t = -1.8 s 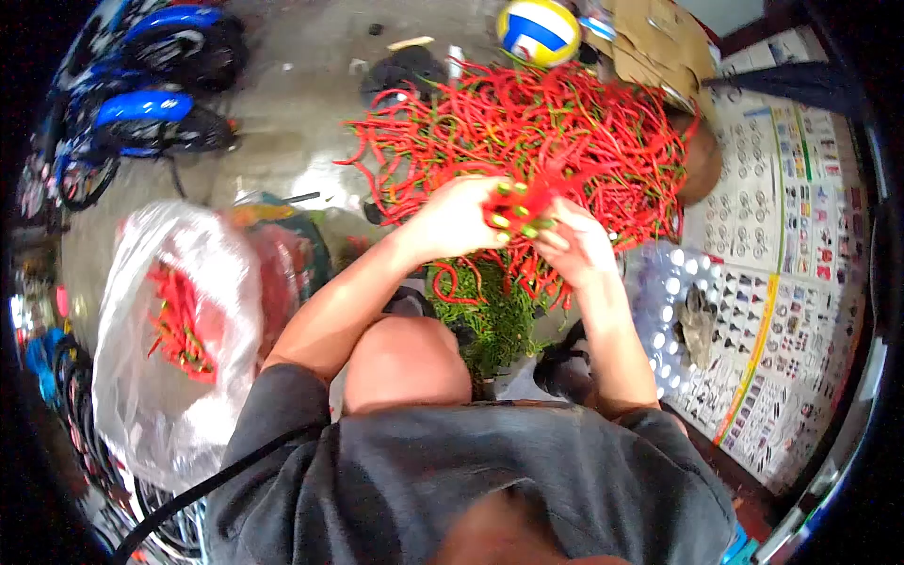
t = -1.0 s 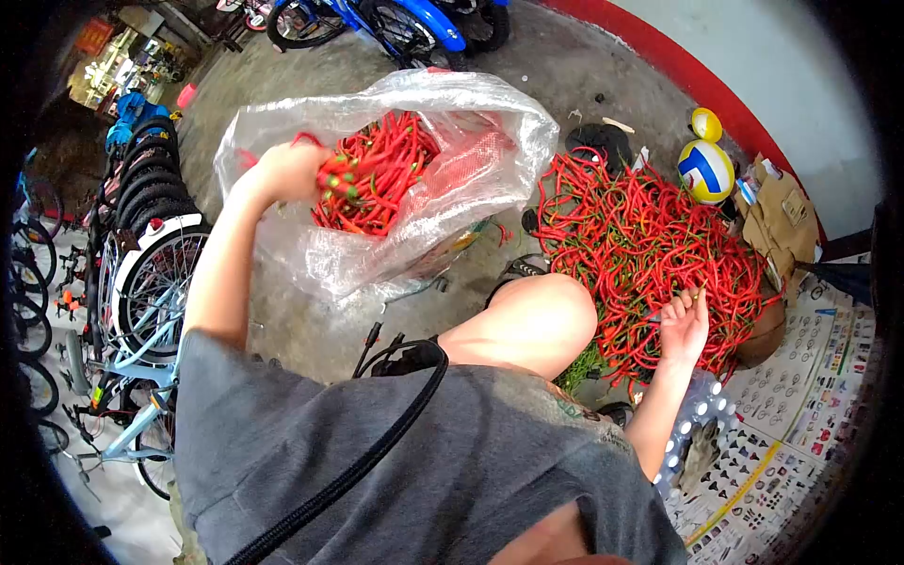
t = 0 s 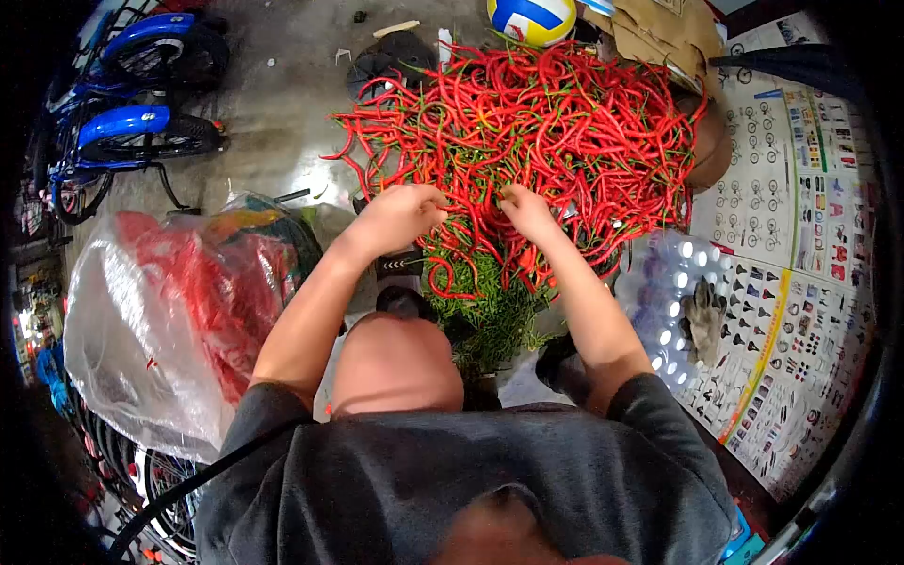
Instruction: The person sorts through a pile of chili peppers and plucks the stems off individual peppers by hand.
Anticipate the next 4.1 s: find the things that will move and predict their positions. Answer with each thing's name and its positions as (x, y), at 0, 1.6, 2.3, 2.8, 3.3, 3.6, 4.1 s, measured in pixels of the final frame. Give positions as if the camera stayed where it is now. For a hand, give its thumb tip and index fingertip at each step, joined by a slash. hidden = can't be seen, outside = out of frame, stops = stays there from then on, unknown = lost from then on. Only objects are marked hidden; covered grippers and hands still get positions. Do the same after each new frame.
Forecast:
left hand: (441, 221)/(441, 209) (472, 227)/(464, 219) (468, 235)/(478, 229) (485, 216)/(477, 212) (482, 212)/(485, 216) (480, 201)/(485, 210) (467, 205)/(471, 199)
right hand: (500, 205)/(505, 190) (492, 208)/(499, 215) (494, 217)/(489, 233) (500, 197)/(506, 176) (495, 219)/(495, 209) (502, 195)/(495, 200) (515, 174)/(521, 169)

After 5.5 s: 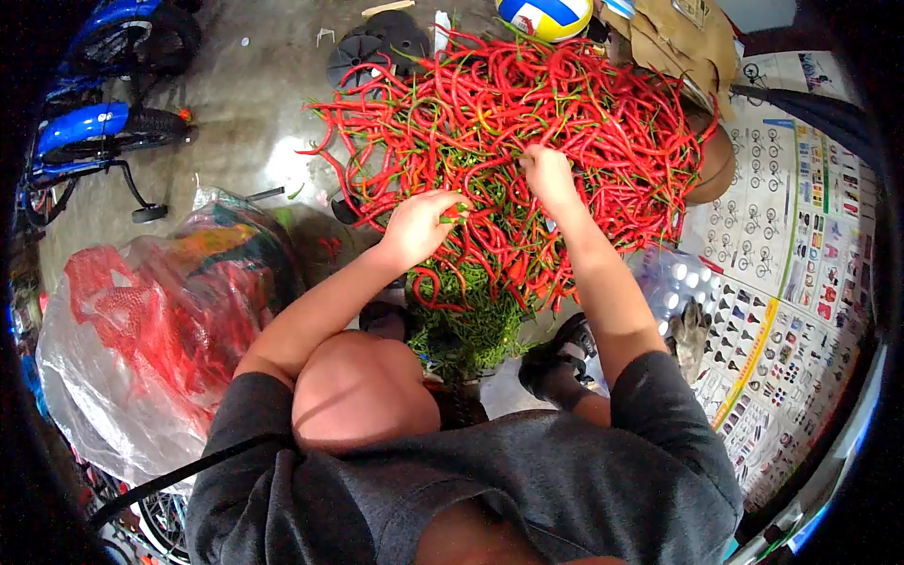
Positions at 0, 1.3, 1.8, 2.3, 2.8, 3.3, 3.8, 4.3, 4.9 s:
bunch of red chili peppers: (455, 229) (459, 235) (468, 249) (463, 273) (430, 217) (435, 236) (467, 244) (466, 243) (443, 228)
left hand: (449, 223)/(465, 201) (468, 236)/(475, 225) (471, 253)/(467, 243) (465, 280)/(474, 266) (445, 217)/(436, 210) (452, 213)/(461, 212) (476, 247)/(478, 234) (480, 252)/(480, 239) (457, 235)/(459, 222)
right hand: (526, 163)/(528, 161) (511, 226)/(514, 209) (505, 244)/(509, 237) (488, 277)/(486, 277) (492, 187)/(487, 173) (487, 259)/(483, 240) (520, 210)/(513, 199) (508, 225)/(509, 218) (504, 203)/(505, 198)

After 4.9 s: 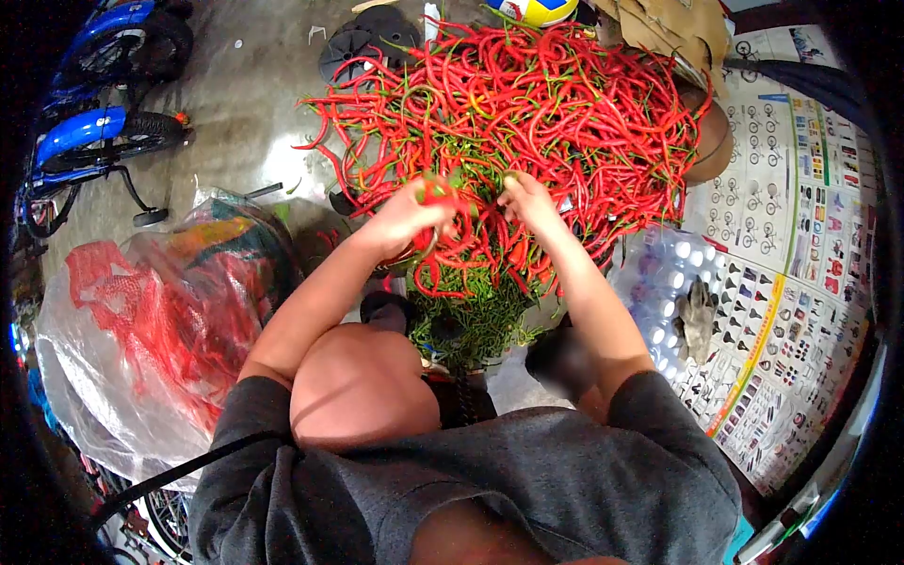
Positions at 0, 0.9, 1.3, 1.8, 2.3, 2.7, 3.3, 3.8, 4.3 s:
bunch of red chili peppers: (438, 209) (442, 226) (448, 251) (443, 251) (424, 226) (464, 242) (460, 257) (420, 199) (461, 238)
left hand: (453, 215)/(454, 203) (459, 217)/(463, 211) (460, 259)/(467, 237) (450, 262)/(459, 245) (437, 223)/(443, 209) (477, 255)/(475, 231) (451, 254)/(463, 238) (445, 207)/(439, 186) (470, 237)/(471, 221)
right hand: (501, 185)/(501, 180) (509, 209)/(509, 177) (492, 256)/(497, 242) (513, 243)/(502, 249) (512, 186)/(525, 186) (500, 234)/(505, 227) (495, 238)/(492, 250) (506, 208)/(496, 199) (500, 220)/(502, 208)

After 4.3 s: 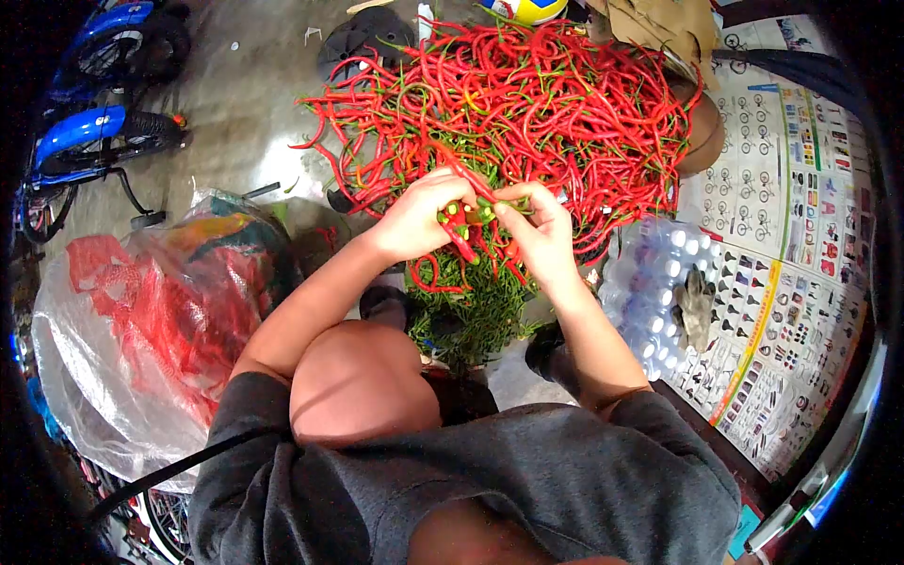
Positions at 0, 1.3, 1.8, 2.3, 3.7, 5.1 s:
bunch of red chili peppers: (460, 226) (417, 174) (442, 212) (436, 217) (421, 211) (388, 190)
left hand: (469, 226)/(469, 209) (428, 171)/(415, 134) (451, 200)/(458, 179) (455, 206)/(459, 190) (436, 199)/(437, 184) (388, 168)/(401, 155)
right hand: (498, 208)/(500, 196) (501, 215)/(521, 205) (492, 226)/(501, 223) (496, 203)/(490, 182) (499, 215)/(510, 208) (490, 222)/(497, 211)

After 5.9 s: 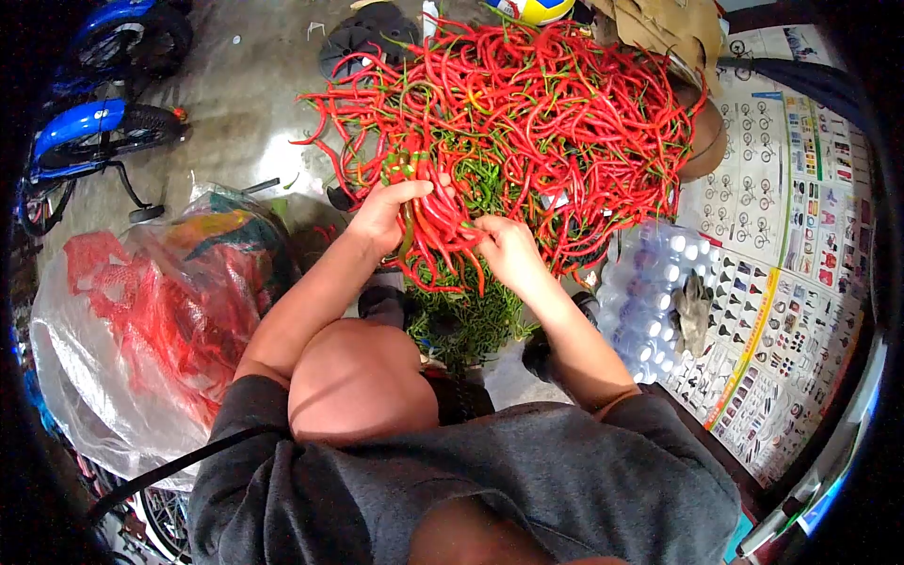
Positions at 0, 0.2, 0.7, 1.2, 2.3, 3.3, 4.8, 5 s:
bunch of red chili peppers: (427, 206) (420, 206) (395, 186) (410, 214) (435, 213) (425, 193) (437, 209) (440, 215)
left hand: (424, 181)/(437, 170) (415, 175)/(428, 169) (393, 159)/(403, 149) (414, 191)/(425, 179) (449, 196)/(453, 177) (419, 166)/(427, 159) (450, 178)/(458, 165) (453, 177)/(460, 164)
right hand: (474, 235)/(477, 230) (466, 237)/(467, 233) (477, 181)/(482, 172) (481, 206)/(486, 202) (470, 200)/(469, 194) (483, 190)/(471, 202) (489, 209)/(483, 203) (494, 206)/(489, 196)

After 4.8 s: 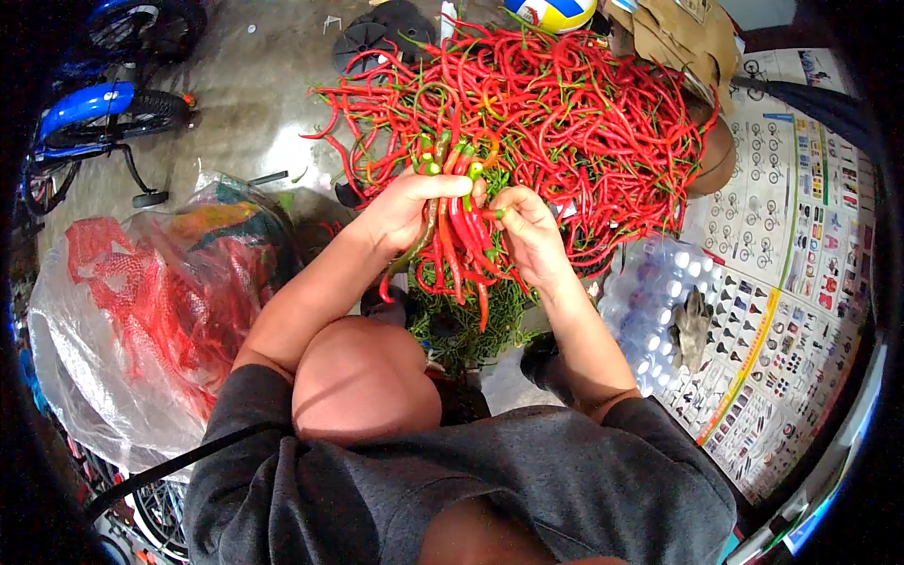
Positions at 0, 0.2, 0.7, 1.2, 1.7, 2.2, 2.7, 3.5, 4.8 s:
bunch of red chili peppers: (449, 215) (452, 221) (452, 221) (431, 201) (441, 203) (448, 215) (491, 250) (116, 340) hidden
single red chili pepper: hidden hidden hidden (533, 197) (510, 141) (483, 179) hidden hidden hidden
left hand: (465, 185)/(473, 172) (468, 184)/(475, 171) (473, 192)/(478, 176) (441, 174)/(450, 154) (448, 181)/(459, 171) (466, 216)/(476, 193) (476, 254)/(486, 224) (105, 355)/(76, 320) (478, 195)/(477, 199)
right hand: (501, 218)/(495, 211) (506, 214)/(501, 204) (509, 216)/(504, 207) (537, 175)/(539, 167) (516, 190)/(523, 188) (504, 219)/(502, 207) (546, 219)/(541, 240) (598, 233)/(585, 241) (485, 258)/(476, 267)

